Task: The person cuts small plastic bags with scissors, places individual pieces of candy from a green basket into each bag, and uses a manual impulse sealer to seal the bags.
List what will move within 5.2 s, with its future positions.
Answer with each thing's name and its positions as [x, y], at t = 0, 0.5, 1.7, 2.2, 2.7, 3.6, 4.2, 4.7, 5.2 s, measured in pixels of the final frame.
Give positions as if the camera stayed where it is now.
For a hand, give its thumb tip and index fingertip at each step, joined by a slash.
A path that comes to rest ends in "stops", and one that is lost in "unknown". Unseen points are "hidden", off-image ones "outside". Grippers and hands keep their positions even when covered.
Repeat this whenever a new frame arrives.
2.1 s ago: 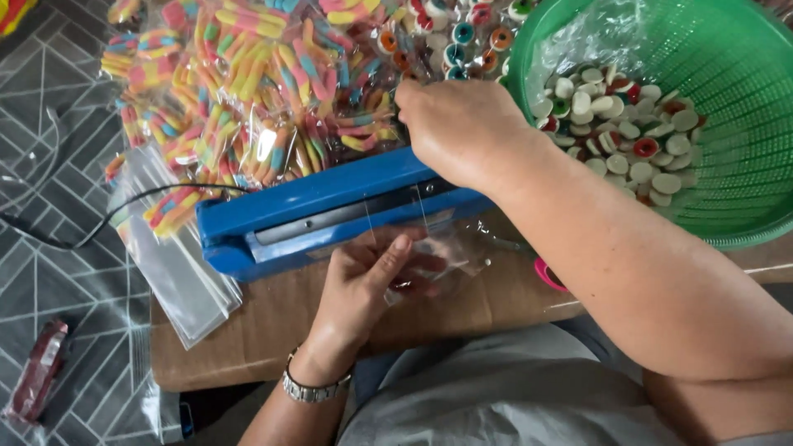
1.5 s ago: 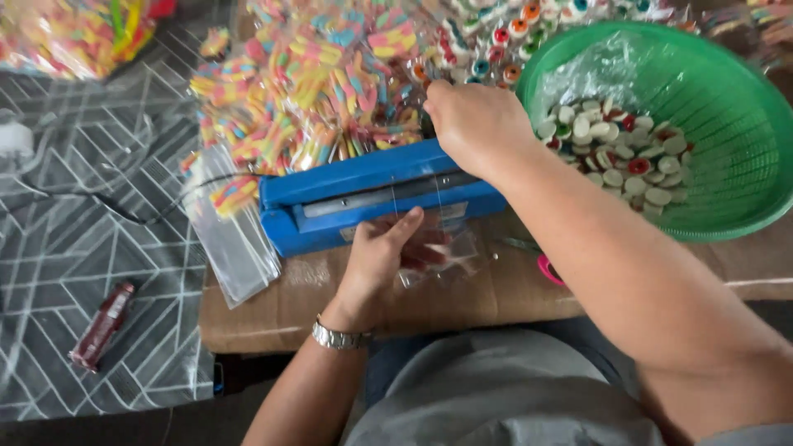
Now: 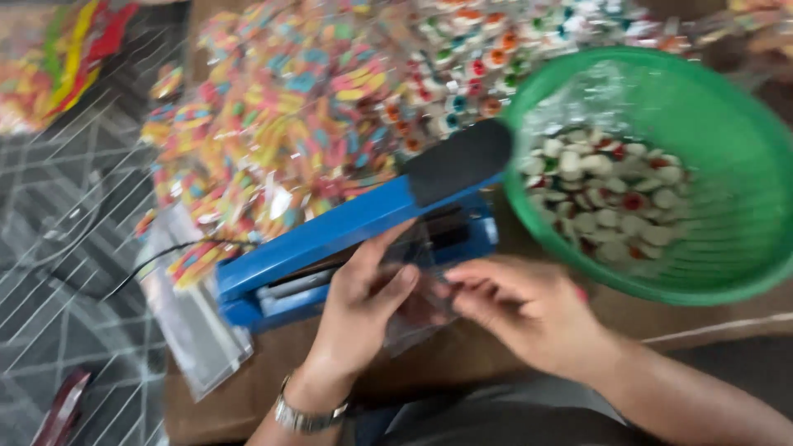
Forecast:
small clear plastic bag: [419, 279] [542, 296] [536, 296] [528, 274] [543, 293] [518, 285] [502, 294] [507, 289] [509, 273]
red and white eyeball candy: hidden hidden hidden [591, 195] [558, 228] [519, 234] [502, 247] [504, 260] [505, 248]
left hand: [416, 270]/[415, 222] [523, 299]/[530, 282] [545, 258]/[546, 266] [533, 246]/[543, 239] [545, 264]/[553, 243] [528, 249]/[529, 238] [510, 257]/[498, 226] [512, 270]/[505, 254] [507, 260]/[507, 242]
right hand: [462, 303]/[450, 279] [542, 293]/[544, 292] [608, 207]/[577, 184] [603, 208]/[585, 180] [565, 242]/[556, 221] [527, 242]/[520, 237] [517, 259]/[520, 240] [519, 273]/[506, 261] [542, 230]/[515, 232]

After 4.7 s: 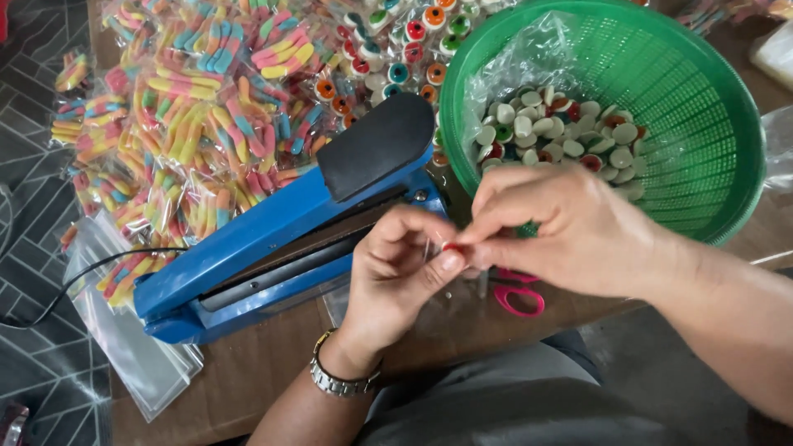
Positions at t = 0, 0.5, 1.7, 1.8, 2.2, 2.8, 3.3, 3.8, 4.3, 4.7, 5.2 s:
small clear plastic bag: [456, 279] [458, 260] [466, 269] [465, 272] [465, 269] [458, 272] [468, 279] [459, 269] [456, 269] [455, 263] [464, 257]
red and white eyeball candy: [451, 248] [453, 233] [469, 250] [469, 250] [465, 252] [467, 258] [469, 263] [462, 263] [459, 259] [459, 254] [471, 253]
orange and white eyeball candy: hidden hidden [524, 201] [499, 206] [501, 204] [488, 209] hidden hidden hidden hidden hidden
red and white eyeball candy: hidden hidden hidden hidden hidden hidden hidden [585, 147] [513, 229] [509, 232] [504, 236]
left hand: [458, 259]/[450, 242] [456, 246]/[454, 227] [477, 269]/[468, 234] [475, 265]/[462, 208] [473, 258]/[452, 208] [467, 272]/[437, 225] [470, 270]/[447, 202] [462, 262]/[452, 221] [454, 256]/[431, 213] [456, 255]/[453, 243] [458, 251]/[462, 238]
right hand: [468, 260]/[454, 248] [493, 209]/[465, 212] [542, 205]/[505, 191] [509, 215]/[480, 195] [510, 212]/[508, 195] [498, 222]/[491, 201] [604, 168]/[589, 158] [595, 168]/[577, 147] [509, 251]/[494, 230] [467, 255]/[466, 247] [469, 225]/[475, 241]

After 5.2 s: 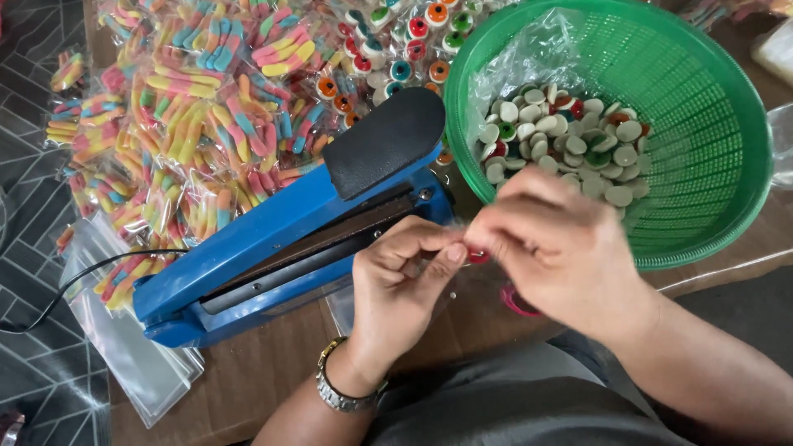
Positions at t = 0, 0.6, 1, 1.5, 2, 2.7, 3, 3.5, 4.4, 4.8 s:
small clear plastic bag: [468, 256] [465, 265] [469, 264] [455, 262] [461, 247] [462, 250] [460, 260] [461, 266] [465, 275] [481, 260]
red and white eyeball candy: [476, 253] [477, 262] [478, 268] [478, 267] [478, 266] hidden hidden hidden [457, 302] [481, 283]
red and white eyeball candy: [510, 235] [504, 239] [514, 235] [520, 235] [527, 236] hidden hidden hidden hidden hidden
left hand: [462, 251]/[466, 238] [468, 254]/[465, 252] [456, 246]/[480, 239] [492, 285]/[491, 268] [485, 277]/[479, 265] [465, 262]/[468, 251] [470, 262]/[462, 223] [466, 259]/[449, 194] [492, 283]/[446, 182] [479, 273]/[481, 270]
right hand: [473, 224]/[480, 240] [470, 262]/[468, 245] [473, 254]/[482, 248] [467, 269]/[472, 267] [478, 249]/[479, 237] [471, 234]/[471, 232] [465, 240]/[464, 238] [463, 235]/[464, 240] [465, 246]/[468, 250] [493, 231]/[497, 223]

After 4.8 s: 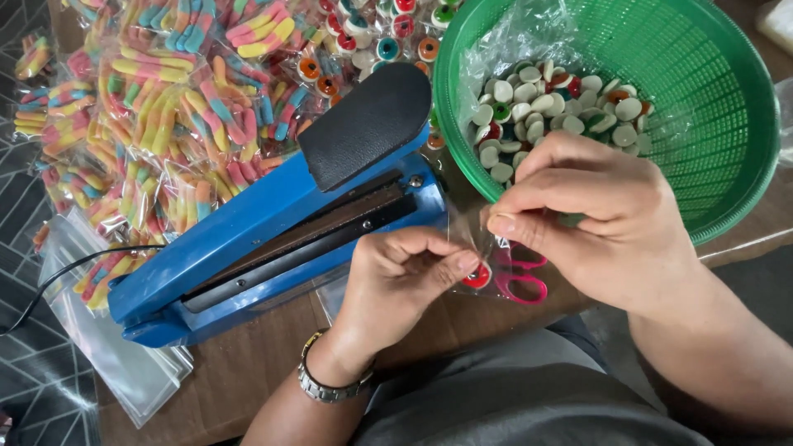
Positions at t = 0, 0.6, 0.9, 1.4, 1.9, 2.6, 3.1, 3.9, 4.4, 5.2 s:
small clear plastic bag: [476, 251] [472, 241] [468, 239] [482, 237] [483, 239] [475, 239] [475, 235] [467, 260] [406, 302] [456, 247]
red and white eyeball candy: [476, 275] [458, 259] [459, 270] [464, 270] [463, 271] [460, 266] [464, 246] [429, 292] [410, 318] [451, 271]
red and white eyeball candy: hidden hidden [535, 164] [505, 183] [505, 204] [474, 239] [488, 238] [467, 254] [404, 300] [460, 253]
left hand: [474, 265]/[476, 261] [460, 245]/[474, 234] [468, 254]/[472, 238] [472, 260]/[475, 219] [471, 262]/[478, 219] [461, 253]/[469, 206] [473, 270]/[469, 231] [471, 269]/[475, 264] [428, 326]/[426, 298] [470, 282]/[472, 241]
right hand: [488, 221]/[493, 212] [523, 195]/[514, 182] [527, 179]/[544, 137] [510, 186]/[493, 165] [518, 195]/[515, 186] [502, 247]/[505, 208] [496, 252]/[473, 231] [472, 247]/[461, 246] [401, 290]/[399, 293] [588, 80]/[581, 81]

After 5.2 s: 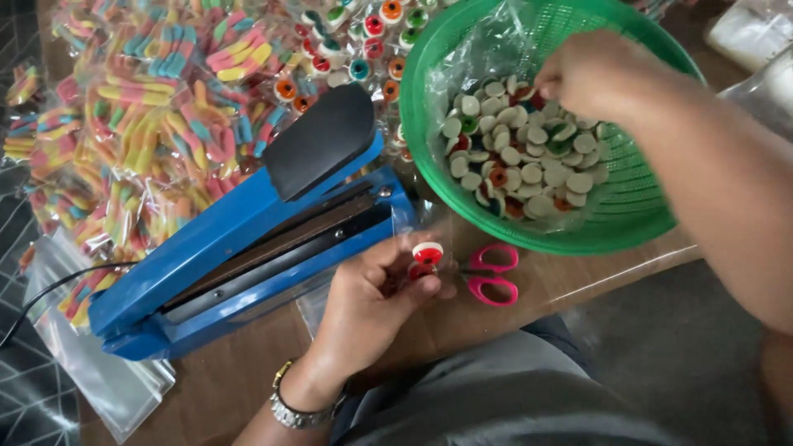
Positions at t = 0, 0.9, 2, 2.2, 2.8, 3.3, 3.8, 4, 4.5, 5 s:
blue impulse sealer with black handle: [248, 245] [248, 245] [248, 245] [248, 245] [248, 245] [248, 245] [272, 257] [279, 260] stops
small clear plastic bag: [424, 248] [429, 256] [346, 305] [328, 288] [305, 270] [297, 269] [306, 265] stops
red and white eyeball candy: [420, 271] [421, 277] [355, 337] [339, 318] [323, 298] [319, 296] stops
red and white eyeball candy: [428, 254] [431, 265] [359, 317] [341, 297] [324, 277] [321, 276] stops
red and white eyeball candy: [540, 98] [438, 200] [348, 296] [334, 275] [320, 255] [315, 256] [312, 252] stops
left hand: [438, 280]/[440, 242] [438, 295]/[442, 248] [372, 343]/[365, 307] [351, 319]/[348, 296] [334, 296]/[348, 284] [327, 297]/[341, 287] [323, 292]/[342, 287] [323, 290]/[345, 284] [328, 292]/[351, 284] [329, 294]/[348, 287]
right hand: [545, 90]/[540, 91] [443, 204]/[418, 193] [341, 286]/[333, 279] [322, 265]/[304, 242] [310, 310]/[280, 223] [299, 339]/[262, 239] unknown

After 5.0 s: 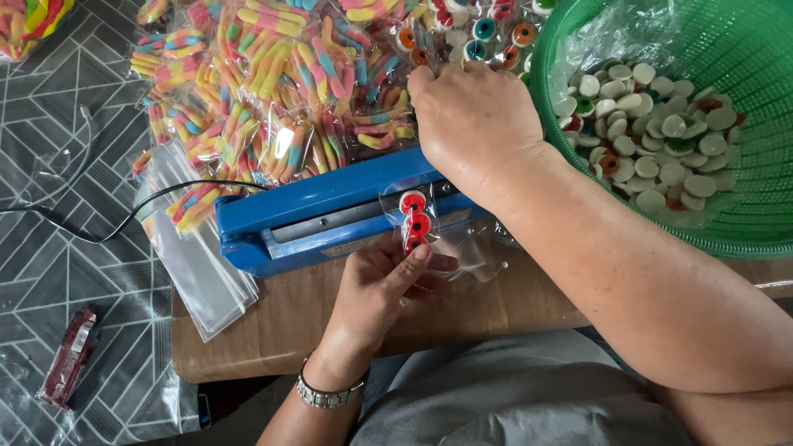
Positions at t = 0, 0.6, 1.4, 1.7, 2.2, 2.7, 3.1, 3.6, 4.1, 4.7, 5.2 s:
blue impulse sealer with black handle: [372, 209] [374, 206] [373, 207] [369, 201] [374, 181] stops
small clear plastic bag: [411, 216] [412, 214] [411, 213] [411, 215] [407, 210] [405, 212] [406, 211] [406, 205] [458, 252] [466, 242] [476, 239]
red and white eyeball candy: [414, 245] [418, 244] [414, 241] hidden hidden hidden hidden hidden [453, 276] hidden hidden
red and white eyeball candy: [418, 224] [419, 223] [417, 223] [417, 226] [418, 225] [418, 224] [418, 226] [414, 215] [459, 261] [477, 261] [472, 251]
red and white eyeball candy: [413, 203] [413, 201] [413, 202] [412, 203] [414, 202] [413, 205] [413, 204] [407, 191] [463, 244] [471, 245] [479, 236]
left hand: [427, 247]/[440, 246] [431, 248]/[445, 247] [429, 241]/[445, 245] [427, 240]/[444, 246] [423, 240]/[443, 248] [423, 244]/[443, 242] [423, 246]/[443, 240] [420, 233]/[429, 203] [473, 282]/[464, 239] [467, 272]/[448, 256] [475, 276]/[462, 265]
right hand: [444, 101]/[437, 100] [446, 101]/[443, 111] [444, 96]/[446, 110] [416, 69]/[456, 81] [416, 256]/[424, 170] [397, 252]/[407, 178] [404, 251]/[418, 165] [480, 192]/[464, 181] [473, 231]/[465, 226] [487, 221]/[484, 229] [472, 259]/[478, 220]

